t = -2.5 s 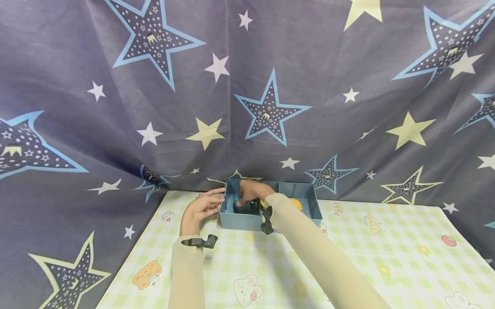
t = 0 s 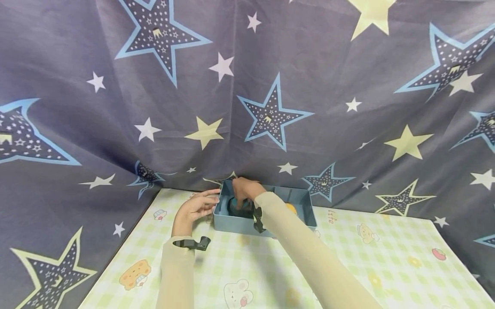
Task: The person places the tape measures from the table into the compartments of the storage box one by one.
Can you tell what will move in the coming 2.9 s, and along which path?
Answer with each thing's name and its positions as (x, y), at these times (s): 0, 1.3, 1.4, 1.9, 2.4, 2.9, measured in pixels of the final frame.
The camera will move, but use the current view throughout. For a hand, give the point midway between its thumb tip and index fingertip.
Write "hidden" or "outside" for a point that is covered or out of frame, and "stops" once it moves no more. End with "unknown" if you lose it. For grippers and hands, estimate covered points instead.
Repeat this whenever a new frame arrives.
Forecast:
right hand: (232, 204) (236, 198) (237, 198) (236, 200) (232, 191) (242, 182)

